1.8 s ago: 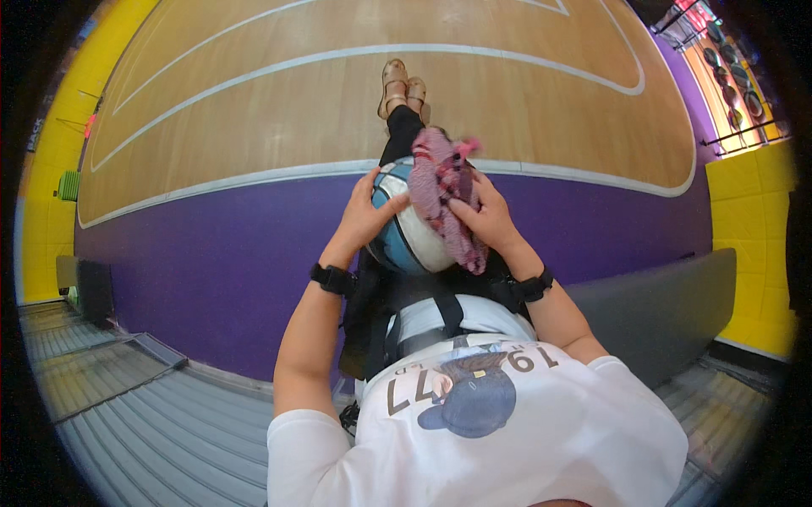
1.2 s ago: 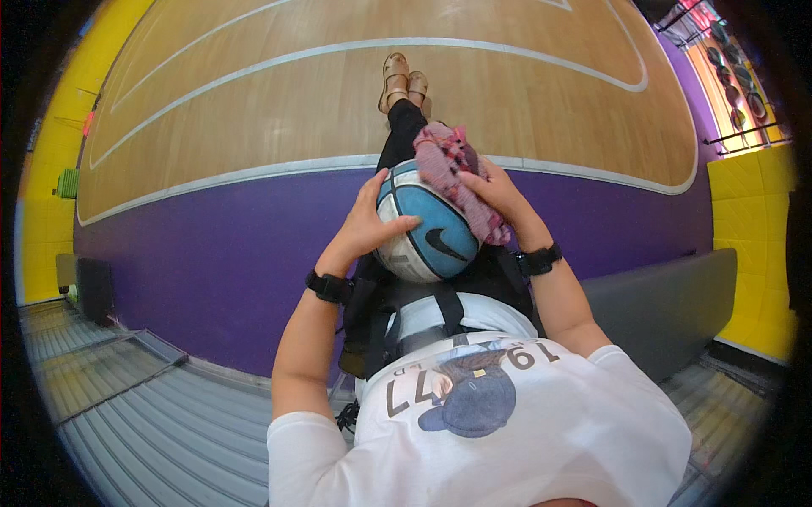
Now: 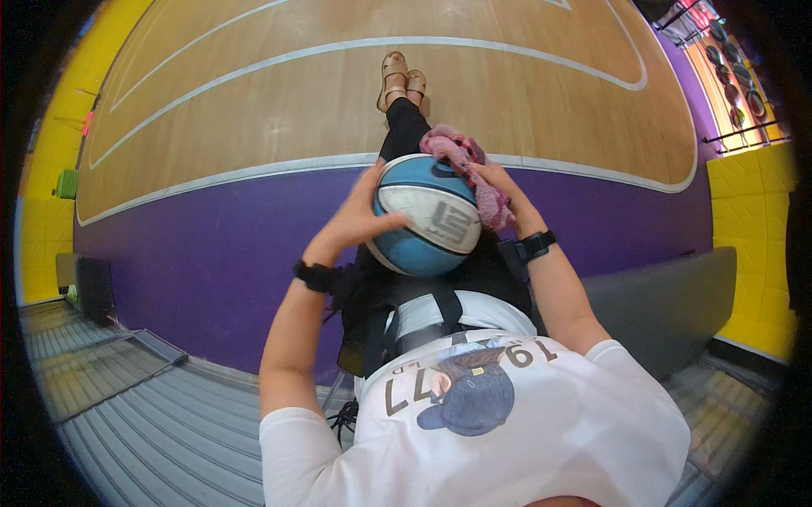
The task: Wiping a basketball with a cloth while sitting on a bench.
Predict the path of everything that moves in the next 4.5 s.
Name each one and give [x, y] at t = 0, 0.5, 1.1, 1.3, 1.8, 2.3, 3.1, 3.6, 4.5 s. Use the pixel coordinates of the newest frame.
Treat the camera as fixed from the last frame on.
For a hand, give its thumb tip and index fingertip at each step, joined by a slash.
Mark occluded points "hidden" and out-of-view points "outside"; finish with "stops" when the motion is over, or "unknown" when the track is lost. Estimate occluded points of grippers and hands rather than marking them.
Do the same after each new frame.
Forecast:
blue and white basketball: [425, 215] [424, 211] [415, 209] [427, 211] [421, 212] [421, 201] [421, 208] [428, 203] [437, 202]
pink plaid cloth: [468, 171] [464, 167] [438, 172] [478, 167] [445, 172] [463, 173] [430, 175] [474, 169] [475, 159]
left hand: [408, 216]/[378, 163] [413, 208]/[379, 163] [396, 193]/[367, 165] [411, 199]/[381, 165] [418, 212]/[380, 164] [412, 196]/[375, 156] [419, 223]/[378, 160] [419, 215]/[378, 156] [394, 197]/[388, 167]
right hand: [467, 161]/[460, 158] [456, 171]/[452, 153] [444, 187]/[448, 160] [472, 161]/[468, 157] [453, 184]/[453, 158] [461, 175]/[462, 154] [441, 187]/[446, 152] [464, 172]/[465, 159] [486, 166]/[483, 147]

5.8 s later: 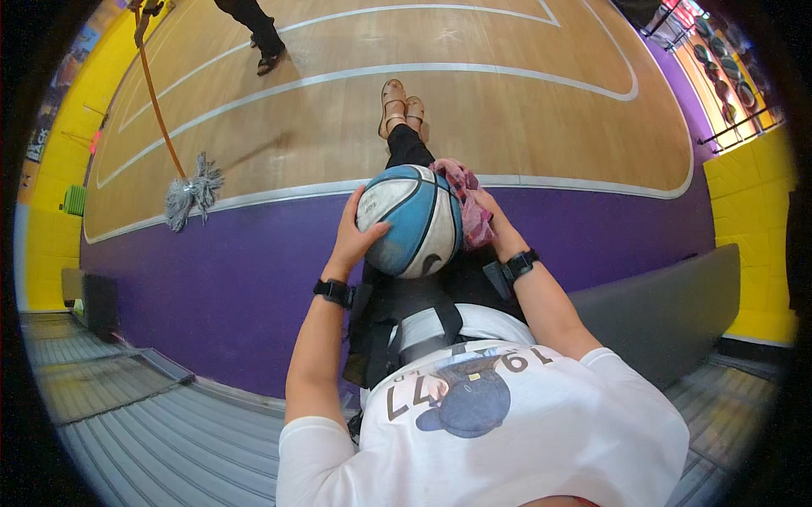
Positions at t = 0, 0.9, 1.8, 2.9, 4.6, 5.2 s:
blue and white basketball: [410, 222] [439, 268] [434, 258] [419, 252] [446, 255] [444, 248]
pink plaid cloth: [467, 199] [462, 221] [495, 220] [429, 237] [426, 275] [432, 276]
left hand: [393, 227]/[370, 187] [435, 269]/[403, 218] [413, 222]/[392, 210] [380, 206]/[376, 194] [393, 232]/[417, 214] [339, 259]/[325, 226]
right hand: [468, 185]/[458, 182] [478, 231]/[477, 212] [503, 211]/[495, 201] [450, 263]/[445, 237] [505, 235]/[495, 193] [463, 202]/[452, 193]

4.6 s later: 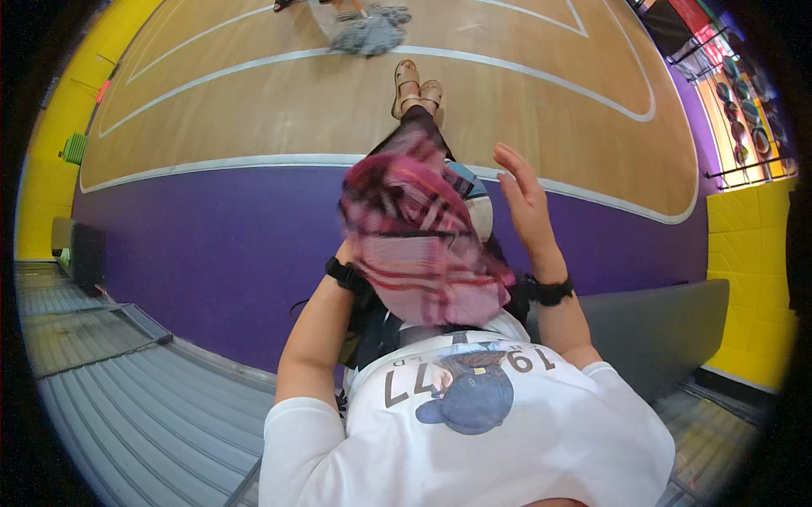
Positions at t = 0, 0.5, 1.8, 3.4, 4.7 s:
pink plaid cloth: [416, 231] [422, 235] [375, 172] [359, 190] [356, 190]
left hand: [389, 182]/[414, 173] [334, 199]/[326, 168] [361, 172]/[370, 160] [359, 179]/[369, 168] [362, 186]/[372, 173]
right hand: [496, 189]/[491, 154] [460, 166]/[450, 160] [473, 167]/[463, 156] [461, 164]/[448, 162] [461, 167]/[458, 155]

